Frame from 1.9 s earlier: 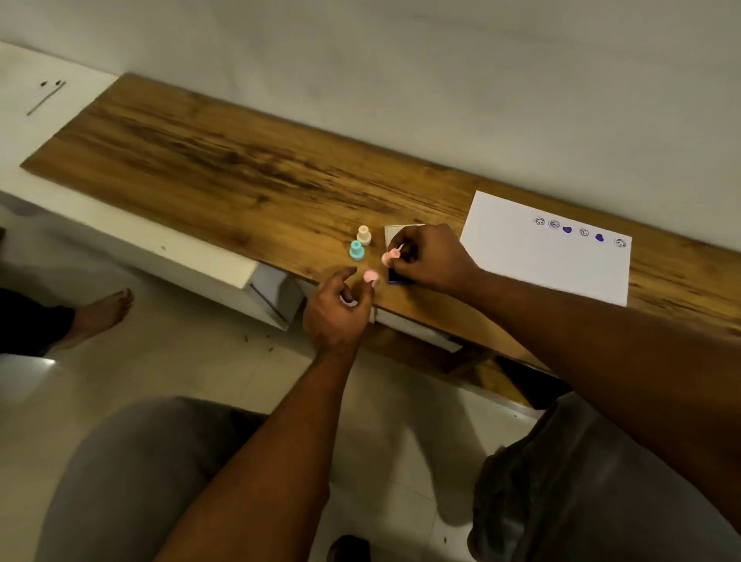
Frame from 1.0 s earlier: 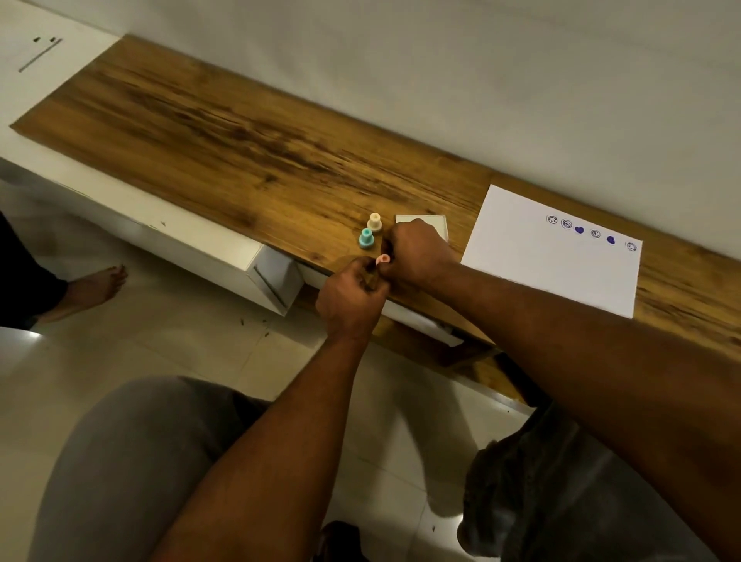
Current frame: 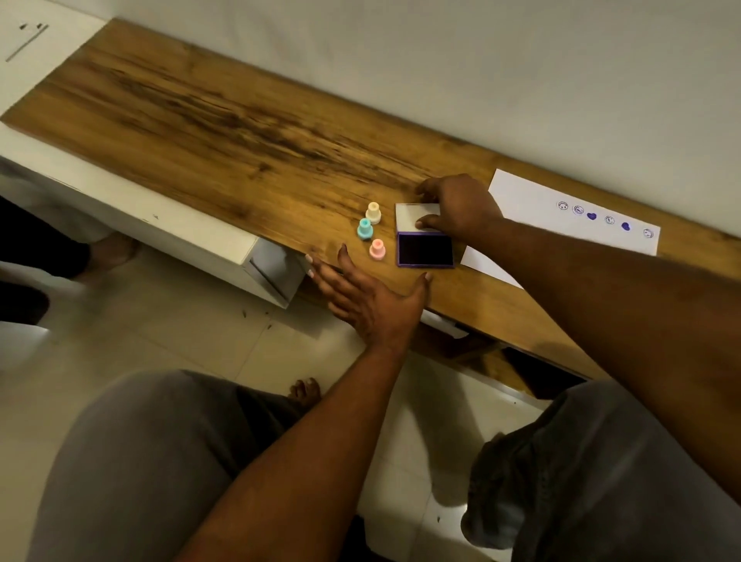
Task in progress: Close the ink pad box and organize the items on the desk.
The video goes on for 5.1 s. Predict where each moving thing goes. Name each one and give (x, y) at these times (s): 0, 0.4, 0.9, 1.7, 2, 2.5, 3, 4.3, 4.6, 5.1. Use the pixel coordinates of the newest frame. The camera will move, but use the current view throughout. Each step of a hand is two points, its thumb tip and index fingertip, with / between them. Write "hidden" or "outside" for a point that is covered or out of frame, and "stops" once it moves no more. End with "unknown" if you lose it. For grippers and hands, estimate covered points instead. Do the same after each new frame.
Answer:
ink pad box with white lid: (424, 236) (426, 237) (425, 247) (422, 254) (421, 251) (424, 249) (423, 251) (444, 246) (444, 245) (439, 249)
left hand: (430, 269)/(339, 248) (434, 266)/(341, 245) (433, 269)/(340, 246) (435, 290)/(350, 256) (444, 306)/(381, 263) (445, 319)/(403, 273) (446, 318)/(407, 273) (420, 267)/(400, 231) (424, 261)/(404, 224) (421, 210)/(403, 176)
right hand: (414, 224)/(417, 189) (416, 213)/(420, 196) (418, 226)/(421, 222) (408, 276)/(413, 237) (410, 270)/(408, 227) (425, 267)/(431, 228) (426, 265)/(425, 227) (449, 262)/(442, 225) (448, 260)/(440, 224) (432, 245)/(458, 216)

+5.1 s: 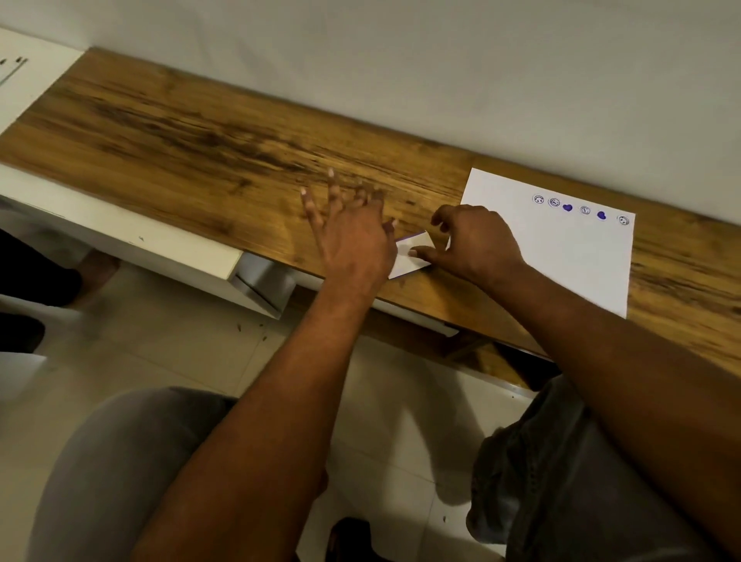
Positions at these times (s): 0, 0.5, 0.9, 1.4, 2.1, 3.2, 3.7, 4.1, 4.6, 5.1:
ink pad box with white lid: (410, 255) (386, 251) (398, 210) (421, 170) (426, 165) (391, 164) stops
cream stamp: (353, 220) (353, 220) (353, 220) (353, 220) (353, 220) (353, 219) (383, 160) (412, 145) stops
left hand: (395, 217)/(375, 184) (325, 200)/(318, 182) (325, 220)/(330, 200) (328, 225)/(325, 199) (329, 224)/(326, 198) (327, 225)/(323, 201) (326, 223)/(328, 206) (326, 224)/(329, 207) (326, 223)/(327, 205) (326, 223)/(321, 200)
right hand: (409, 250)/(434, 219) (377, 274)/(412, 217) (397, 246)/(405, 184) (419, 207)/(430, 150) (427, 202)/(439, 146) (357, 223)/(340, 205) (378, 172)/(379, 148) (407, 157)/(417, 132) (392, 154)/(402, 135) (349, 237)/(334, 217)

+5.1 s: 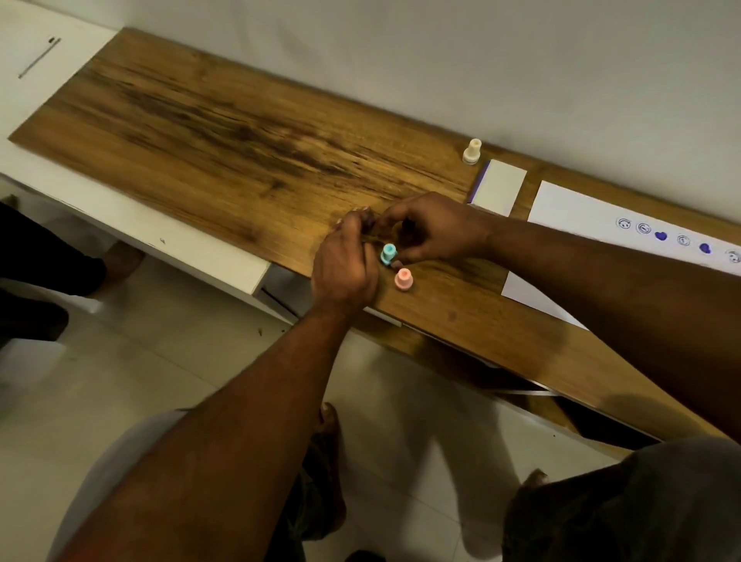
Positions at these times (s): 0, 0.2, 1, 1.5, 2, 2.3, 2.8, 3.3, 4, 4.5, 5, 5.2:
pink stamp: (404, 278) (404, 278) (404, 278) (404, 278) (404, 278) (406, 242) (449, 185) (456, 182) stops
turquoise stamp: (388, 254) (385, 246) (462, 166) stops
left hand: (368, 241)/(363, 212) (368, 239)/(365, 214) (368, 241)/(371, 219) (368, 242)/(371, 220) (368, 241)/(371, 222) (368, 239)/(370, 218) (369, 241)/(372, 221) (368, 241)/(369, 219) (520, 335)/(520, 289) (514, 336)/(509, 294) stops
right hand: (393, 258)/(377, 232) (389, 254)/(383, 242) (449, 173)/(476, 161) (450, 175)/(477, 160) (411, 290)/(407, 251) (404, 247)/(405, 229) (446, 183)/(464, 179) (449, 177)/(471, 171) outside outside outside outside

